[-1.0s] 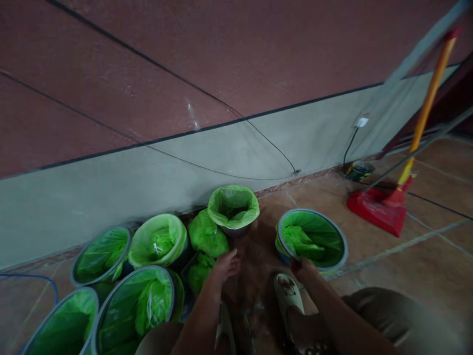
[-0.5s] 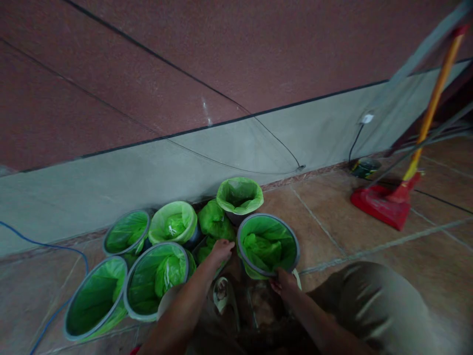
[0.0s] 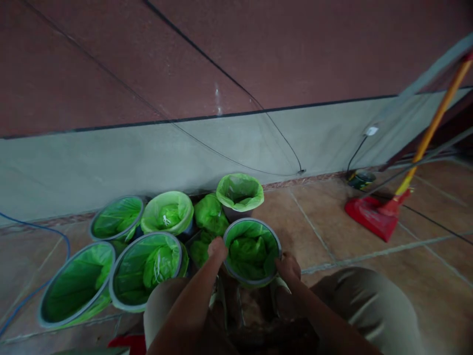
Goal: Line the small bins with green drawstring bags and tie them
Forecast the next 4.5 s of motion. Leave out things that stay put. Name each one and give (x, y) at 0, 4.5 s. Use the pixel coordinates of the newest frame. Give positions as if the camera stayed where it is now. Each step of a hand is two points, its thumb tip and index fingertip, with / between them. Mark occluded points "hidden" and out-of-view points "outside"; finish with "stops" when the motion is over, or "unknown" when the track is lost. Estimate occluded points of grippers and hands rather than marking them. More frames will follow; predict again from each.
gray bin rim ring: (252, 251) (240, 187)
right hand: (278, 259)/(280, 257) (267, 280)/(267, 283)

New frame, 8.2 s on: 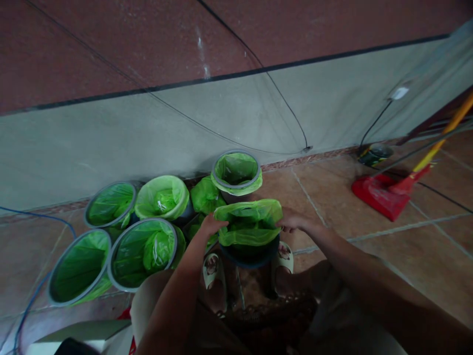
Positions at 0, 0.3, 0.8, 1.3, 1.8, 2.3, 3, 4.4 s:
green drawstring bag: (249, 226) (248, 223) (248, 228) (249, 228) (246, 229) (250, 234) (253, 235) (254, 236)
left hand: (224, 224)/(223, 220) (212, 222)/(215, 221) (227, 223)/(216, 217) (218, 224)/(219, 226) (222, 203)/(223, 202) (234, 228)/(232, 225) unknown

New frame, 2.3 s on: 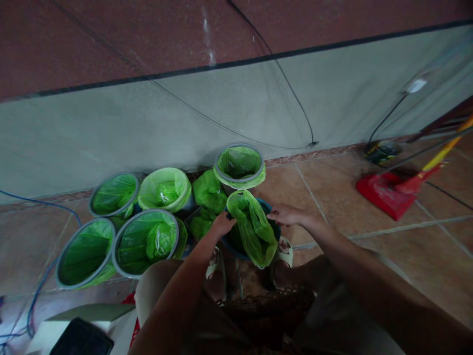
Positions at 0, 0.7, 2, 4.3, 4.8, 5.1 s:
right hand: (266, 219)/(273, 224) (264, 221)/(268, 221) (262, 211)/(268, 212) (267, 258)/(276, 257) (280, 216)/(290, 219) (275, 223)/(282, 228)

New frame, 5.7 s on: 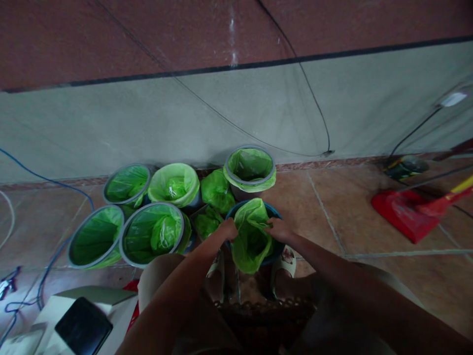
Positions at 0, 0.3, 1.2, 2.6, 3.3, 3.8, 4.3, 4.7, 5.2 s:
right hand: (266, 230)/(264, 226) (266, 227)/(265, 225) (267, 193)/(266, 200) (266, 183)/(263, 186) (263, 209)/(267, 218) (259, 201)/(258, 206) (260, 205)/(258, 208) (271, 200)/(270, 206) (272, 202)/(273, 209)

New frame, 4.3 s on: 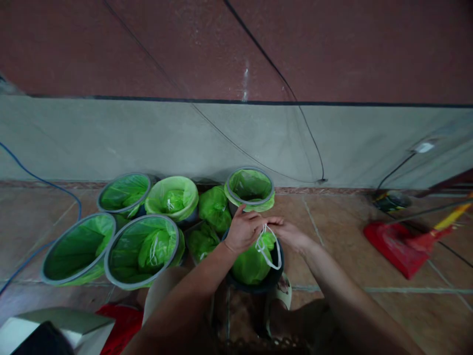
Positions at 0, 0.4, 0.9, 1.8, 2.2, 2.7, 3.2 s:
left hand: (263, 225)/(268, 226) (261, 225)/(262, 230) (248, 226)/(248, 234) (268, 225)/(265, 230) (258, 221)/(258, 222) (257, 224)/(263, 221) (261, 225)/(261, 225)
right hand: (262, 227)/(259, 230) (271, 223)/(270, 228) (272, 225)/(273, 233) (266, 215)/(264, 226) (265, 223)/(268, 230) (266, 221)/(261, 223) (261, 224)/(261, 229)

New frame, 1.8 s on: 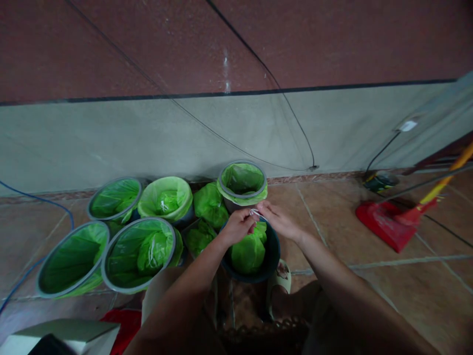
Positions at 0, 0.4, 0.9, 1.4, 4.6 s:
green drawstring bag: (248, 249) (245, 248) (247, 248) (248, 249) (198, 173)
left hand: (260, 216)/(258, 222) (250, 214)/(250, 214) (250, 216)/(255, 213) (254, 217)/(254, 217) (158, 181)/(164, 184)
right hand: (257, 207)/(256, 217) (257, 215)/(260, 222) (257, 213)/(254, 216) (254, 216)/(254, 221) (201, 187)/(200, 180)

